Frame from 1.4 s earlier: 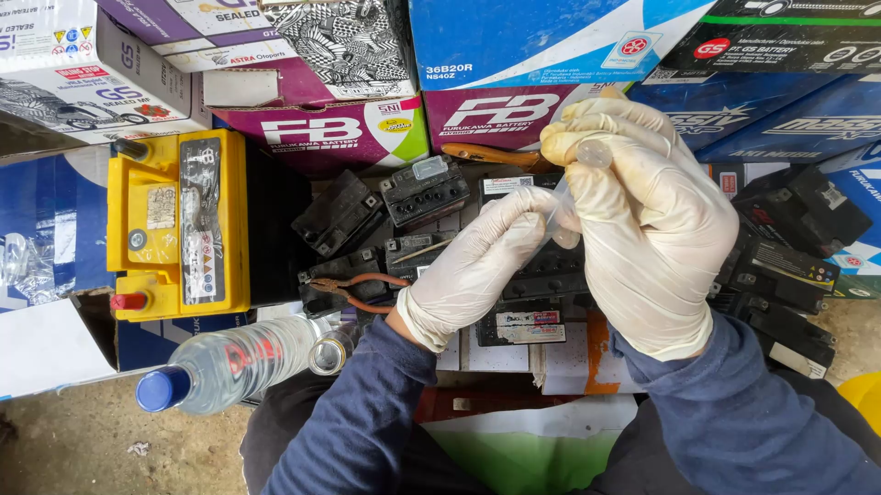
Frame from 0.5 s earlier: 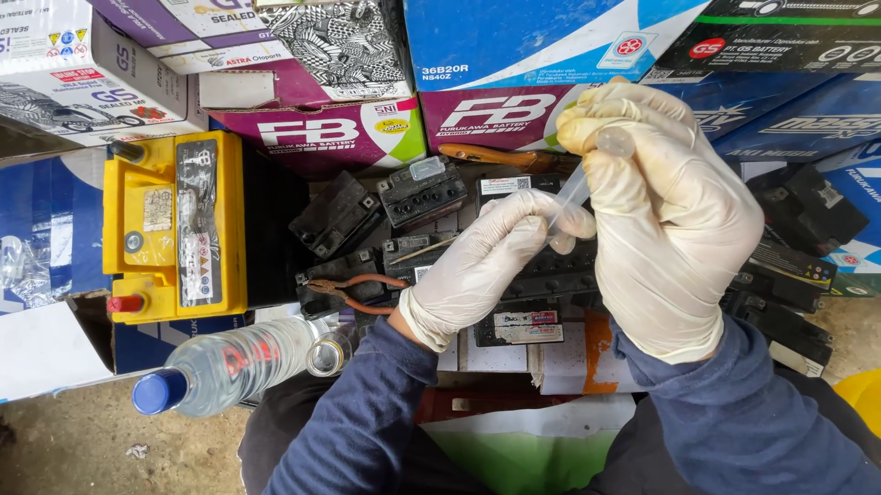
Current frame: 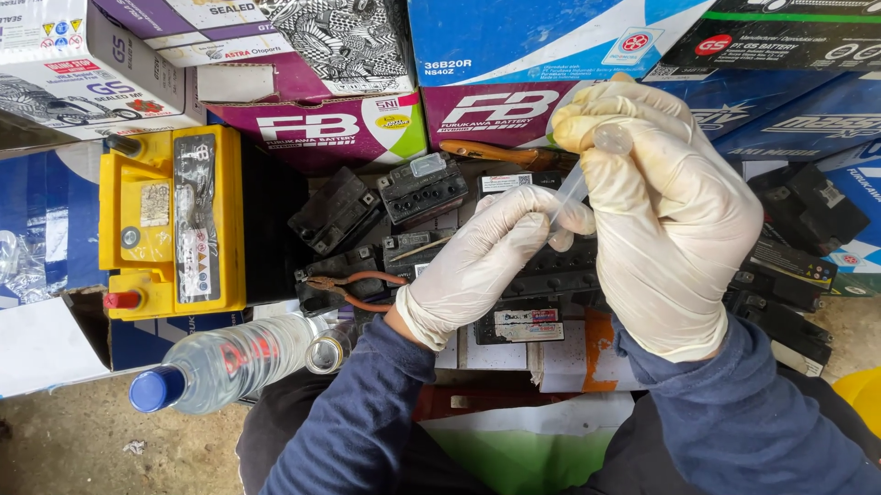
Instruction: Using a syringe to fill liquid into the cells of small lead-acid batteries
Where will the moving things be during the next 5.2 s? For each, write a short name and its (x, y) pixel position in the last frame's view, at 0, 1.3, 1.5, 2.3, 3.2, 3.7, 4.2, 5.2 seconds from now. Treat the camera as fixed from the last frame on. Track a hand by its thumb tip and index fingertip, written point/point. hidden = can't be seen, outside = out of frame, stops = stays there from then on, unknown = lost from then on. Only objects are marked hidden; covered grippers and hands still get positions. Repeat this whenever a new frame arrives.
clear plastic syringe with needle: (562, 206) (473, 183) (401, 171) (403, 330) (614, 402) (574, 362) (544, 343) (579, 347)
left hand: (540, 224)/(581, 230) (464, 188)/(507, 203) (378, 170)/(424, 162) (370, 351)/(351, 330) (537, 420)/(559, 354) (559, 409)/(565, 322) (541, 385)/(551, 319) (575, 372)/(582, 317)
right hand: (595, 137)/(575, 125) (663, 170)/(639, 90) (749, 148)/(750, 70) (622, 465)/(617, 423) (653, 384)/(632, 366) (587, 411)/(628, 342) (551, 453)/(572, 371) (549, 419)/(588, 380)

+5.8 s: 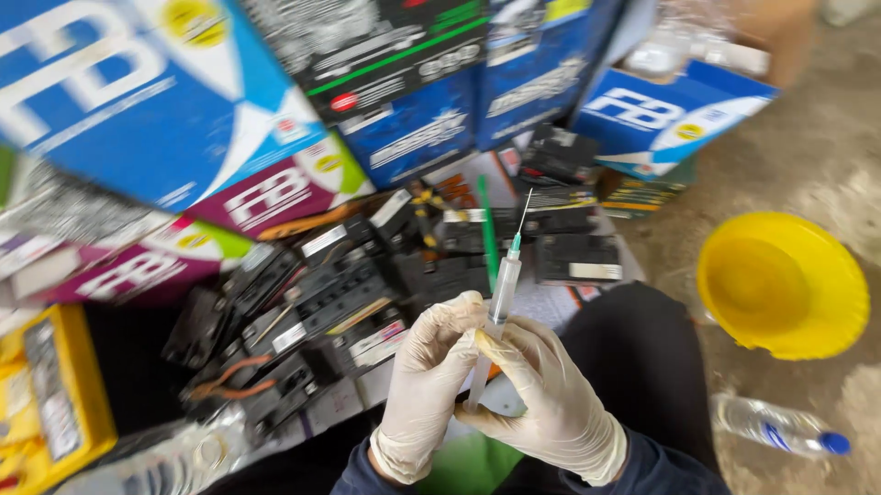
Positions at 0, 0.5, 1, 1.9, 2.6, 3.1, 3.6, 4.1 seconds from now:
clear plastic syringe with needle: (497, 313) (794, 305) (770, 304) (749, 300) (743, 302) (746, 298) stops
left hand: (480, 335)/(483, 317) (769, 320)/(765, 300) (754, 321)/(743, 285) (744, 274)/(730, 267) (750, 278)/(729, 270) stops
right hand: (456, 405)/(479, 334) (725, 341)/(784, 306) (723, 326)/(759, 294) (723, 299)/(737, 288) (711, 302)/(723, 293) stops

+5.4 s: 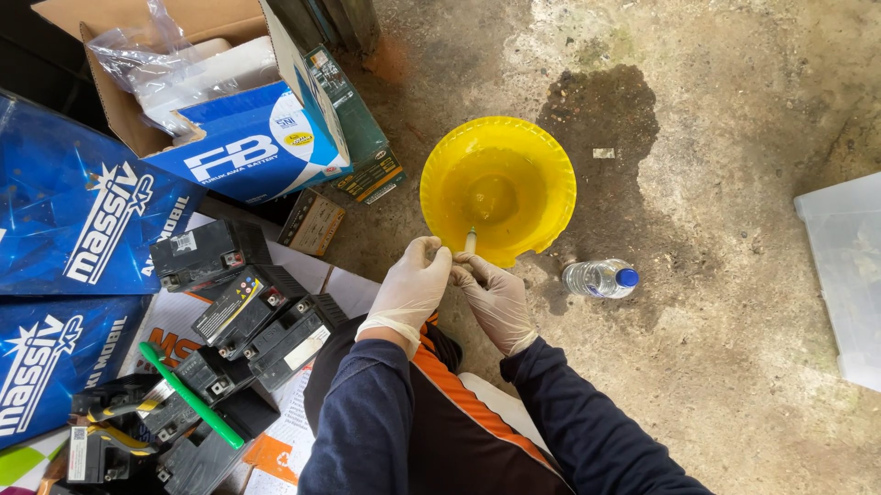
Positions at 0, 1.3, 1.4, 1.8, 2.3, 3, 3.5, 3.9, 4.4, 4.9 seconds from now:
clear plastic syringe with needle: (469, 247) outside outside outside outside outside outside outside outside outside
left hand: (444, 250)/(438, 244) outside outside outside outside outside outside outside outside outside
right hand: (439, 264)/(444, 254) outside outside outside outside outside outside outside outside outside

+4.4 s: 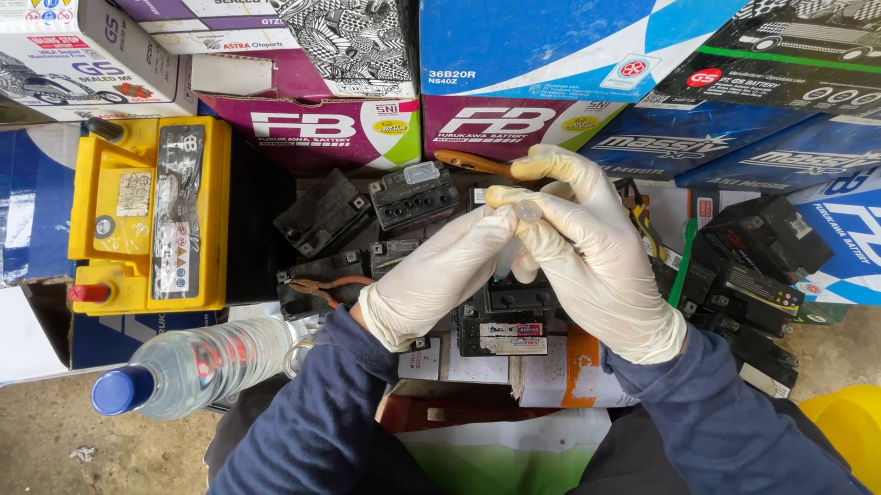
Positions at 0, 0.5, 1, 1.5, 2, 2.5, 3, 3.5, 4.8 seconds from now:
clear plastic syringe with needle: (508, 252) (512, 243) (508, 241) (509, 239) (511, 236) (521, 227) (510, 239) (509, 245) (517, 229)
left hand: (507, 216)/(520, 263) (513, 203)/(524, 248) (505, 206)/(520, 264) (505, 209)/(519, 260) (505, 207)/(518, 258) (506, 211)/(513, 266) (516, 201)/(524, 244) (511, 208)/(529, 249) (512, 207)/(534, 236)
right hand: (520, 219)/(496, 194) (521, 200)/(508, 183) (521, 196)/(508, 183) (526, 189)/(510, 183) (525, 188)/(511, 178) (542, 172)/(523, 164) (527, 192)/(505, 177) (522, 204)/(507, 188) (537, 167)/(523, 166)

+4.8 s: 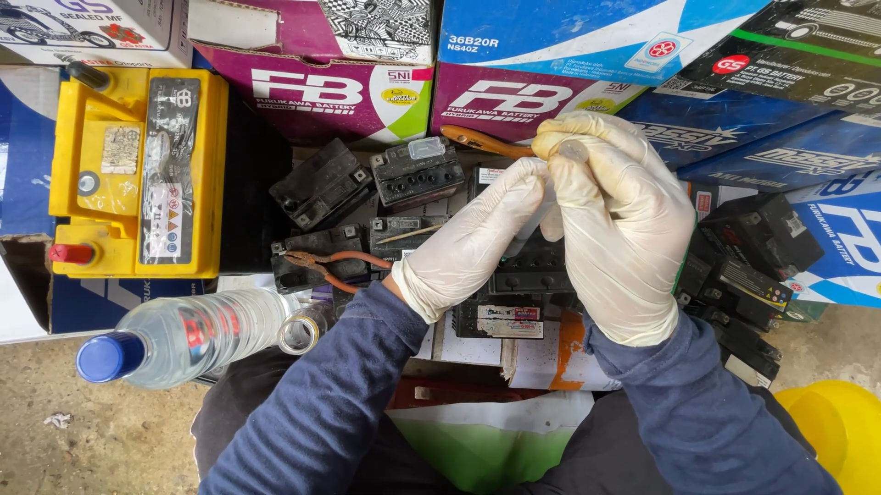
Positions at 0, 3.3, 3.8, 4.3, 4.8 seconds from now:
clear plastic syringe with needle: (538, 209) hidden hidden hidden (394, 350)
left hand: (537, 185)/(554, 217) (382, 443)/(367, 363) (351, 454)/(344, 363) (361, 453)/(317, 372) (379, 402)/(332, 321)

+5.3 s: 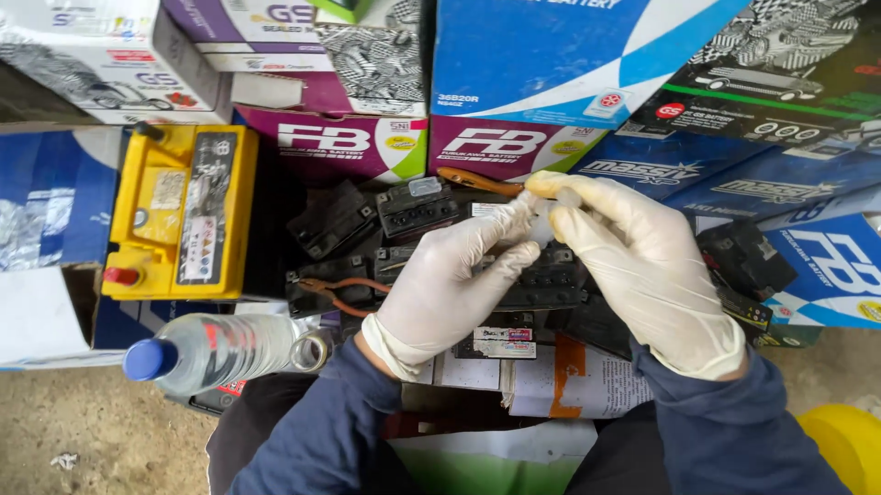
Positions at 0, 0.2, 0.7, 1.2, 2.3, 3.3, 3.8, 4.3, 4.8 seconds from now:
clear plastic syringe with needle: (541, 227) (542, 215) (525, 209) (512, 229) (508, 241) (511, 233) (520, 229) (528, 222) (530, 216)
left hand: (530, 256)/(531, 199) (533, 243)/(538, 208) (517, 236)/(523, 203) (511, 254)/(520, 225) (511, 208)/(515, 253) (509, 205)/(511, 256) (517, 210)/(514, 258) (516, 216)/(536, 258) (516, 218)/(538, 258)
right hand: (559, 212)/(535, 180) (559, 197)/(535, 170) (538, 193)/(517, 170) (523, 224)/(504, 196) (522, 212)/(503, 202) (526, 192)/(513, 186) (535, 188)/(524, 186) (543, 180)/(532, 178) (549, 169)/(534, 169)

